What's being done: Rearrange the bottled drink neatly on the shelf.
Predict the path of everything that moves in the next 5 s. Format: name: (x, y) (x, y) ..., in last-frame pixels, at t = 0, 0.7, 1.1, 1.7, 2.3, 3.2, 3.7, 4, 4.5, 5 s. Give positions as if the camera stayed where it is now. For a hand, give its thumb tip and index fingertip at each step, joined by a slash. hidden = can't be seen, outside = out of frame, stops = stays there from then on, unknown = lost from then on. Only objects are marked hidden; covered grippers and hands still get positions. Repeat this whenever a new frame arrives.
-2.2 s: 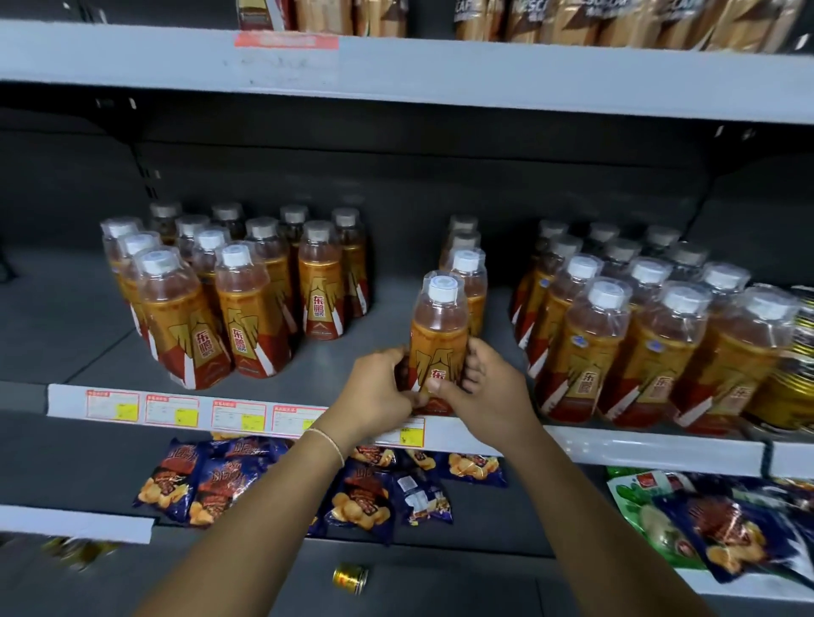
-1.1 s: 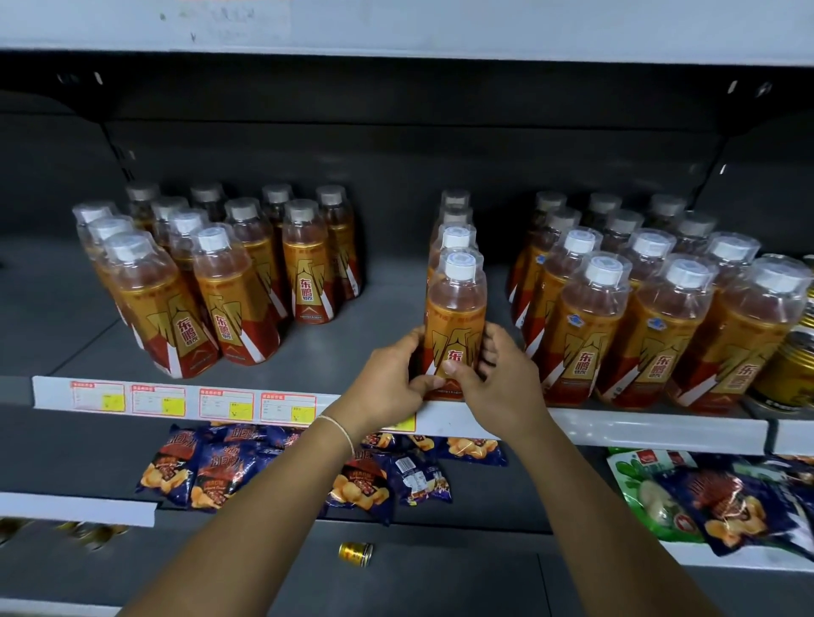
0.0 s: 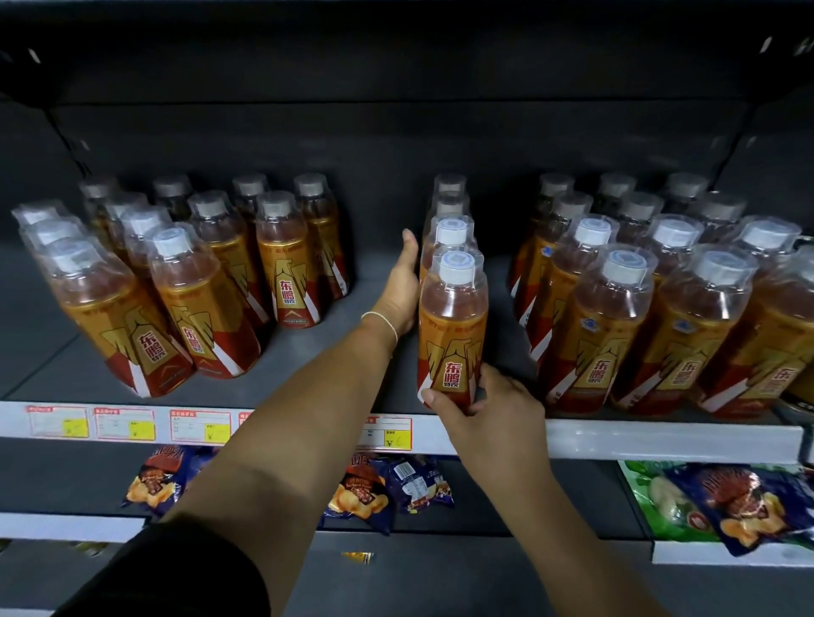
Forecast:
amber energy drink bottle: (452, 328) (462, 327) (479, 329) (499, 329) (508, 329) (509, 327) (520, 329) stops
amber energy drink bottle: (449, 254) (463, 251) (479, 252) (497, 253) (508, 251) (505, 252) (496, 273) stops
amber energy drink bottle: (446, 223) (457, 221) (469, 221) (487, 220) (498, 218) (486, 239) stops
amber energy drink bottle: (446, 195) (456, 194) (467, 192) (484, 191) (494, 191) (479, 214) stops
amber energy drink bottle: (201, 303) (201, 303) (201, 303) (201, 303) (201, 303) (201, 303) (201, 303) (201, 303) (181, 292) (210, 304)
left hand: (408, 235)/(461, 251) (424, 235)/(468, 248) (435, 232)/(475, 245) (454, 234)/(493, 247) (461, 233)/(511, 247) (467, 268)/(511, 288) (450, 312)/(464, 312) (339, 312)/(347, 303) (157, 328)/(174, 285) (212, 346)/(213, 293)
right hand: (427, 388)/(466, 361) (441, 382)/(482, 358) (465, 382)/(502, 357) (485, 385)/(521, 366) (489, 385)/(528, 370) (494, 376)/(529, 365) (499, 362)/(535, 381) (385, 358)/(396, 364) (208, 355)/(241, 291) (249, 350)/(268, 296)

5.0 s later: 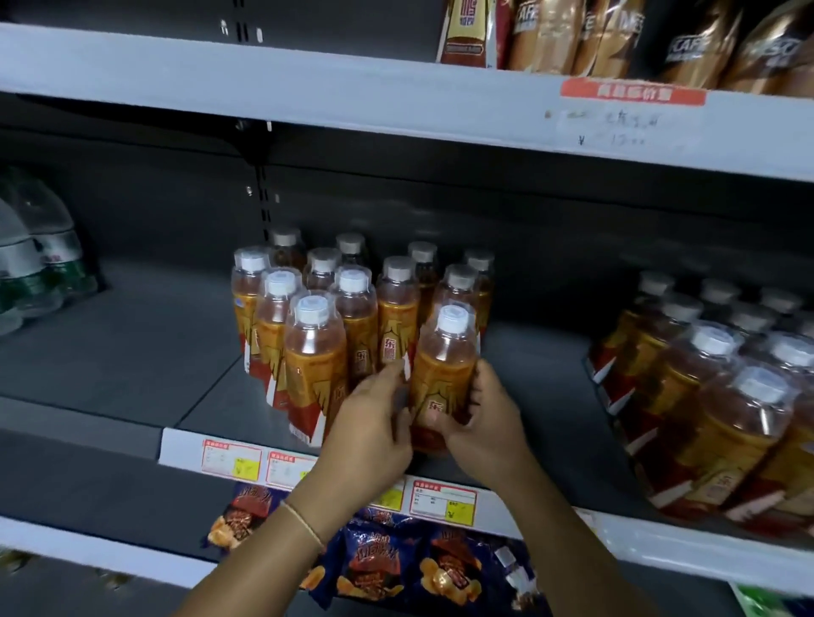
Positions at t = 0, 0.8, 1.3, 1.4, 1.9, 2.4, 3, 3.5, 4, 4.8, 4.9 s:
amber energy drink bottle: (443, 375) (538, 329) (539, 317) (539, 316) (544, 288) stops
amber energy drink bottle: (458, 295) (458, 295) (458, 295) (458, 295) (458, 295) (455, 334) (543, 349) (547, 342) (551, 342) (553, 328) (553, 328)
amber energy drink bottle: (480, 290) (480, 290) (480, 290) (480, 290) (480, 290) (480, 290) (480, 290) (480, 290) (480, 290) (466, 310) (463, 316)
left hand: (405, 409)/(410, 356) (524, 372)/(529, 354) (516, 374)/(539, 337) (512, 373)/(534, 333) (465, 359)/(486, 336) (418, 367)/(418, 328) (526, 386)/(525, 368) (528, 381)/(524, 360) (514, 380)/(512, 371) (418, 376)/(428, 355) (421, 383)/(431, 355)
right hand: (424, 415)/(446, 363) (530, 364)/(539, 343) (532, 351)/(534, 338) (531, 350)/(533, 337) (534, 347)/(552, 343) (439, 371)/(456, 338) (530, 378)/(542, 351) (536, 366)/(550, 341) (535, 369)/(556, 378) (449, 337)/(477, 325) (443, 347)/(473, 331)

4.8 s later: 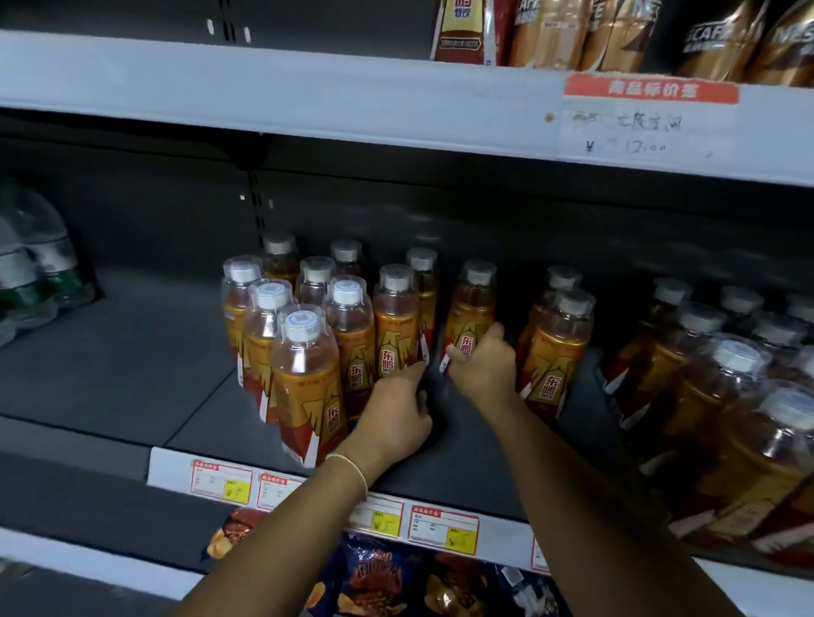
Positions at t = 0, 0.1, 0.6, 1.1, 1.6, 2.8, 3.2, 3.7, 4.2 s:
amber energy drink bottle: (469, 318) (465, 325) (512, 385) (573, 398) (576, 395) (582, 386) stops
amber energy drink bottle: (308, 388) (308, 388) (308, 388) (308, 388) (308, 388) (308, 388) (310, 376) (357, 390) (511, 421)
left hand: (418, 391)/(429, 368) (422, 398)/(432, 368) (485, 434)/(492, 393) (545, 442)/(537, 396) (540, 438)/(527, 390) (453, 419)/(458, 383) (294, 423)/(303, 394) (318, 411)/(339, 433) (488, 428)/(495, 461)
right hand: (451, 347)/(481, 334) (446, 357)/(477, 341) (484, 421)/(519, 379) (553, 440)/(568, 394) (559, 434)/(576, 394) (497, 444)/(497, 435) (354, 447)/(371, 394) (345, 453)/(374, 411) (496, 489)/(529, 457)

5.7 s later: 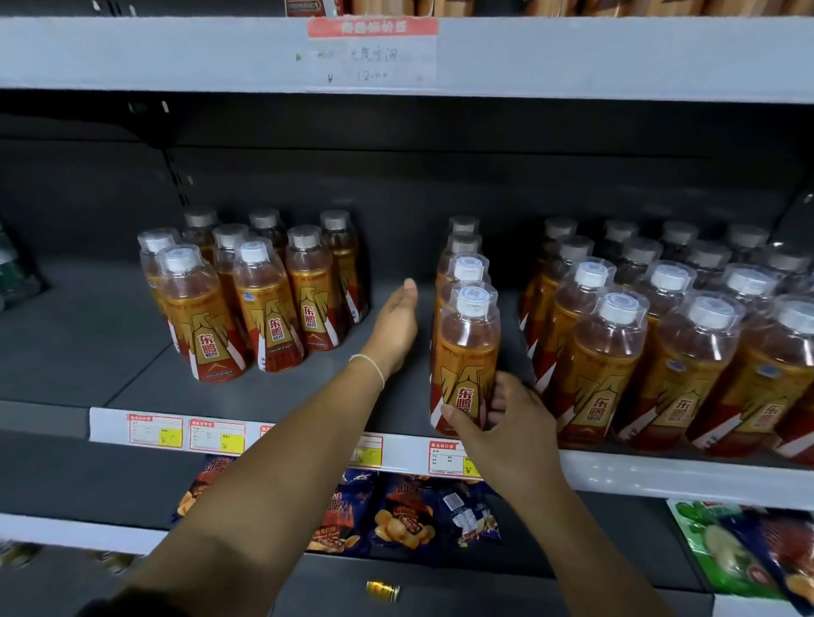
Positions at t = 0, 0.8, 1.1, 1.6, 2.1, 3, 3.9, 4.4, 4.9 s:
amber energy drink bottle: (462, 235) (462, 235) (460, 235) (467, 234) (480, 235) (499, 235) (488, 252) stops
amber energy drink bottle: (459, 260) (459, 260) (460, 259) (468, 259) (483, 258) (502, 258) (490, 278) stops
amber energy drink bottle: (463, 293) (463, 293) (464, 289) (476, 288) (490, 290) (507, 290) (509, 291) (499, 313) (499, 313)
amber energy drink bottle: (466, 359) (466, 357) (464, 358) (473, 359) (492, 360) (509, 362) (512, 361) (521, 366) (521, 366)
amber energy drink bottle: (268, 307) (268, 307) (268, 307) (268, 307) (268, 307) (268, 307) (268, 307) (268, 307) (255, 292)
left hand: (410, 282)/(410, 287) (428, 273)/(465, 289) (432, 272)/(453, 295) (441, 274)/(462, 295) (455, 275)/(480, 294) (474, 274)/(499, 294) (476, 306)/(498, 316) (308, 308)/(316, 295) (251, 336)/(250, 311)
right hand: (444, 407)/(478, 373) (447, 404)/(482, 378) (444, 407)/(482, 374) (455, 407)/(494, 376) (476, 408)/(516, 381) (493, 409)/(533, 384) (502, 415)/(527, 407) (360, 369)/(372, 346) (276, 368)/(272, 339)

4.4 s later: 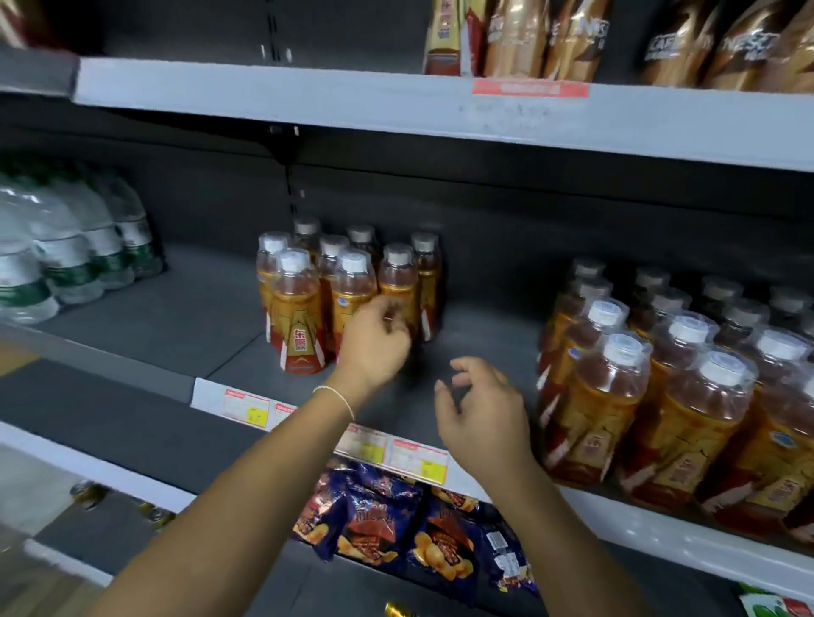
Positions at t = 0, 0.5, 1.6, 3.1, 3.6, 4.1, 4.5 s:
amber energy drink bottle: (352, 295) (359, 302) (476, 311) (479, 266) stops
amber energy drink bottle: (398, 286) (398, 286) (398, 286) (437, 316) (472, 314) stops
left hand: (396, 319)/(403, 308) (339, 337)/(340, 314) (442, 341)/(475, 313) (427, 356)/(424, 322) (455, 355)/(466, 329) (455, 355)/(458, 331) (427, 312)/(399, 294)
right hand: (439, 384)/(451, 365) (353, 370)/(354, 343) (461, 351)/(493, 326) (461, 336)/(459, 323) (484, 333)/(483, 330) (479, 341)/(487, 334) (479, 339)/(490, 340)

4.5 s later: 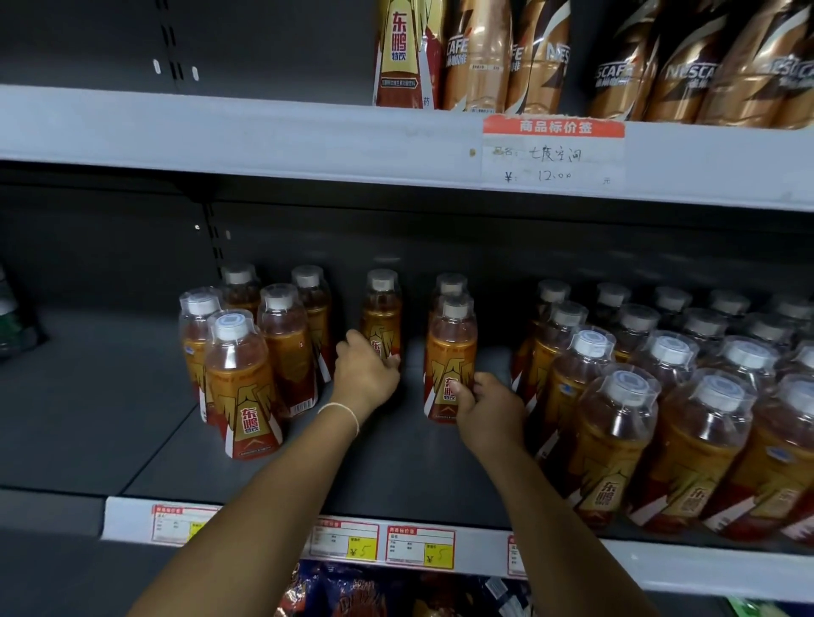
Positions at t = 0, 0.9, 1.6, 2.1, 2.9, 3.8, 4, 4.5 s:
amber energy drink bottle: (450, 360) (449, 330) stops
amber energy drink bottle: (380, 321) (407, 384) (453, 390) (453, 372) stops
amber energy drink bottle: (243, 385) (243, 385) (243, 385) (243, 385) (249, 381) (422, 433) (444, 431) (450, 431)
left hand: (394, 356)/(360, 339) (429, 418)/(392, 384) (448, 414)/(440, 390) (403, 405)/(400, 384) (211, 392)/(219, 425) (381, 432)/(392, 458) (408, 437)/(421, 455) (413, 421)/(426, 445)
right hand: (457, 380)/(466, 377) (436, 448)/(445, 403) (447, 444)/(459, 399) (430, 437)/(444, 448) (255, 436)/(268, 411) (401, 498)/(431, 478) (423, 496)/(452, 471) (432, 487)/(464, 456)

